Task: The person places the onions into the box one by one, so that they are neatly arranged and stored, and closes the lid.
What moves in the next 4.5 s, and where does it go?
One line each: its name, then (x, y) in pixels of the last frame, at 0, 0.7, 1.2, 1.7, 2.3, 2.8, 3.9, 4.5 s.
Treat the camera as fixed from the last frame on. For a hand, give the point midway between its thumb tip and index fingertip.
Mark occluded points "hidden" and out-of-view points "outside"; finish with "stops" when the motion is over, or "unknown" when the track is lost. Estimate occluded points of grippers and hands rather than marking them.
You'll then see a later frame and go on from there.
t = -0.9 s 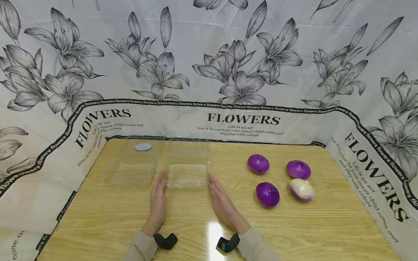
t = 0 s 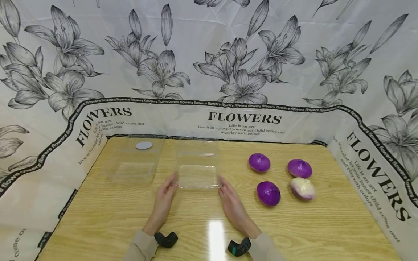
clear plastic clamshell box: (197, 170) (209, 179) stops
dark purple onion: (268, 194) (268, 194) (268, 194) (268, 194) (268, 194) (268, 194) (265, 189) (262, 180)
left hand: (183, 178) (193, 187) (194, 184) stops
right hand: (229, 181) (240, 189) (241, 188) (261, 174) (282, 173) (276, 184) (272, 187) (269, 178)

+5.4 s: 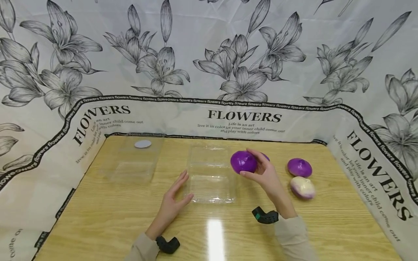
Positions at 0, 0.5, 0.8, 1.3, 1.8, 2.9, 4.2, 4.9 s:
dark purple onion: (244, 162) (221, 163) (207, 170) (199, 180) (199, 183) (202, 179) stops
right hand: (250, 161) (228, 161) (212, 168) (206, 177) (205, 180) (207, 174) (267, 152) (267, 158)

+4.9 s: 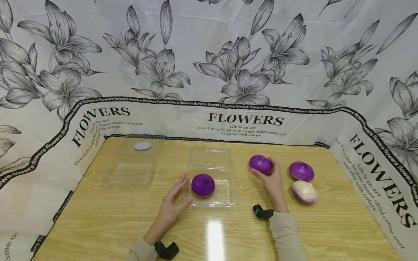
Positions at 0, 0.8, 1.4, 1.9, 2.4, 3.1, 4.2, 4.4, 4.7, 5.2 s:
purple onion: (261, 165) (261, 164) (259, 160) (249, 163) (234, 173) (224, 186) (224, 189) stops
right hand: (268, 162) (269, 163) (267, 160) (258, 162) (241, 172) (229, 185) (228, 183) (231, 176) (237, 166) (241, 166)

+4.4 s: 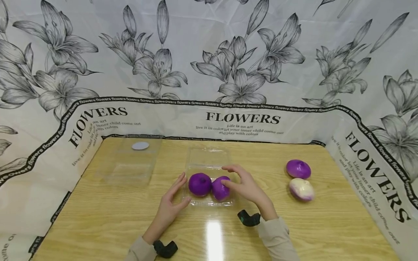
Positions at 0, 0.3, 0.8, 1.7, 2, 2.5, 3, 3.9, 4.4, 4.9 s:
right hand: (228, 175) (235, 165) (239, 165) (239, 164) (242, 162) (240, 166) (240, 168) (242, 171) (241, 173) (239, 179)

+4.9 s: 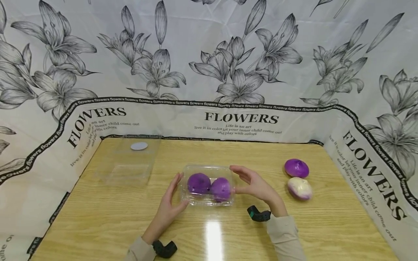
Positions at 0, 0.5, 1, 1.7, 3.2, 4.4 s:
left hand: (191, 186) (190, 186) (190, 186) (191, 194) (192, 199) (193, 186)
right hand: (237, 178) (238, 178) (240, 188) (240, 200) (239, 203) (240, 180)

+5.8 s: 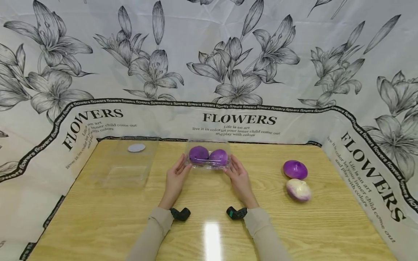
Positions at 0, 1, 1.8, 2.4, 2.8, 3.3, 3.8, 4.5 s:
clear plastic clamshell box: (208, 155) (208, 146) stops
dark purple onion: (199, 155) (199, 146) stops
purple onion: (218, 158) (218, 149) stops
clear plastic clamshell box with white oval label: (127, 167) (127, 167) (127, 167) (127, 167) (128, 167) (132, 178) (150, 196) (184, 209)
left hand: (194, 158) (194, 155) (174, 180) (82, 174) (99, 170) (106, 183) (129, 206) (164, 225)
right hand: (234, 162) (233, 158) (226, 171) (166, 173) (156, 172) (161, 183) (182, 199) (220, 217)

